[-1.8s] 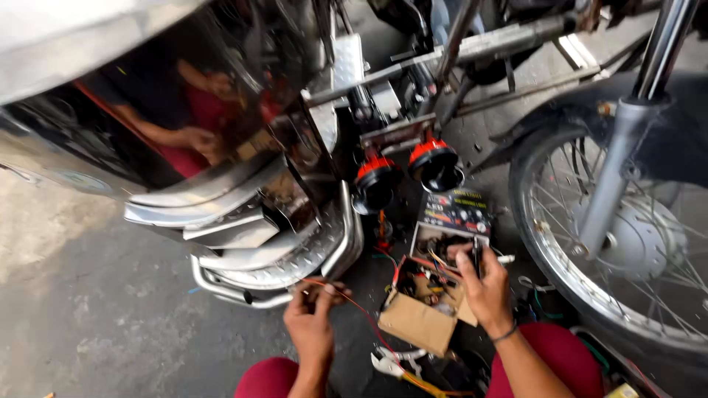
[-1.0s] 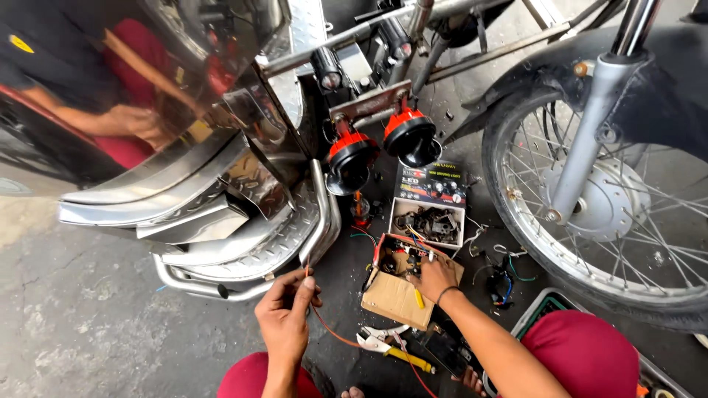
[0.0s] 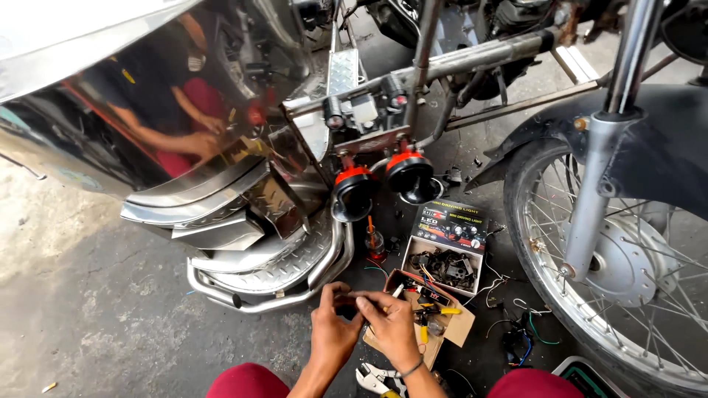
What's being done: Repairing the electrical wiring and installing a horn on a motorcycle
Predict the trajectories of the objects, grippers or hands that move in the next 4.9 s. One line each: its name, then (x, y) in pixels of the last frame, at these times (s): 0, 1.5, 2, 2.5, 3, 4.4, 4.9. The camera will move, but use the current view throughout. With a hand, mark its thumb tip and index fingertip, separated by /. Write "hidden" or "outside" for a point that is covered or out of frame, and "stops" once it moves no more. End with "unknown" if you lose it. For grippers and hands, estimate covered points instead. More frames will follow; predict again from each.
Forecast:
red wire: (356, 301) (408, 342) (348, 256) (334, 246) (329, 237) (337, 239) (340, 240)
black cable with orange and yellow ends: hidden (339, 192) (334, 224) (329, 227) (332, 228) (340, 229) (342, 231)
white cigarette: (398, 291) (436, 286) (382, 265) (368, 255) (371, 245) (373, 234) (371, 233)
left hand: (362, 307)/(349, 293) (361, 215)/(357, 216) (328, 228)/(332, 225) (321, 237)/(322, 231) (316, 238)/(319, 239) (326, 235)/(325, 237) (332, 236)/(335, 230)
right hand: (358, 301)/(352, 294) (408, 290)/(401, 277) (346, 262)/(348, 259) (334, 249)/(335, 244) (334, 243)/(334, 241) stops

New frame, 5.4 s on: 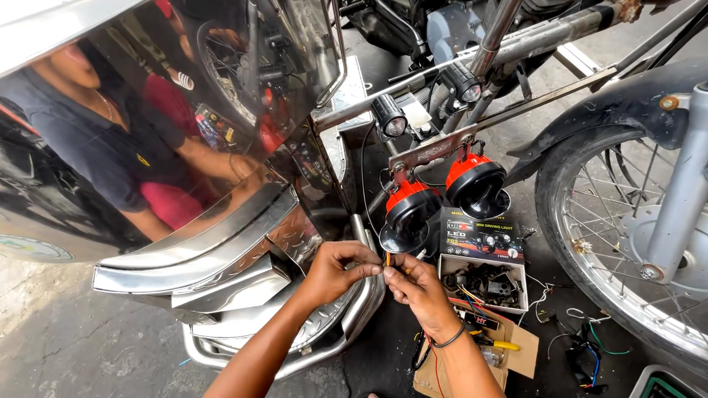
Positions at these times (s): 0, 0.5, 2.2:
red wire: (434, 359) (386, 270) (388, 263)

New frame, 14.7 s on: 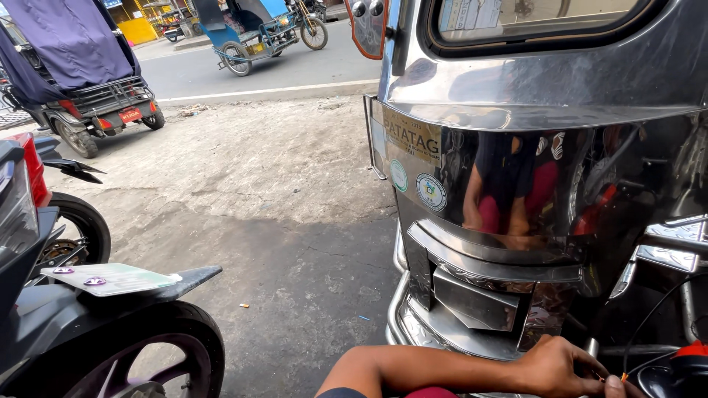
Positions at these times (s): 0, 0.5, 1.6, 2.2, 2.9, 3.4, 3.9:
red wire: hidden hidden (606, 396) outside outside outside outside
black cable with orange and yellow ends: (625, 376) (618, 370) (619, 380) (612, 379) (589, 363) (587, 358) (579, 361)
left hand: (605, 385)/(607, 380) (598, 382)/(601, 377) (604, 394)/(605, 395) (598, 394)/(594, 396) (575, 372)/(569, 376) (571, 368)/(570, 368) (562, 374)/(566, 375)

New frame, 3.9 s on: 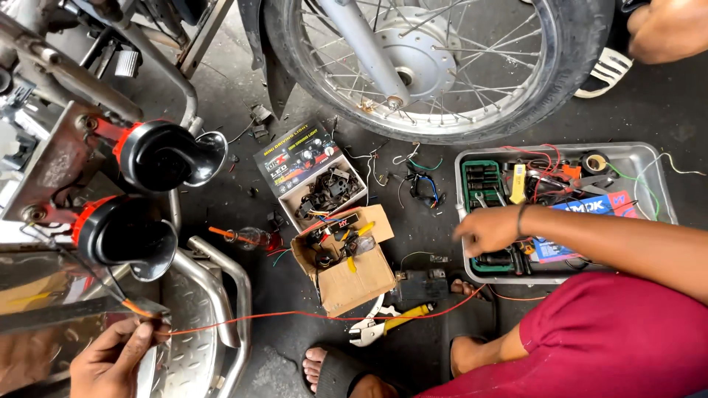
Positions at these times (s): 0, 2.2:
red wire: (288, 314) (296, 259)
left hand: (148, 329)/(154, 320) (255, 291)/(260, 273)
right hand: (467, 256)/(456, 243) (529, 306)/(538, 280)

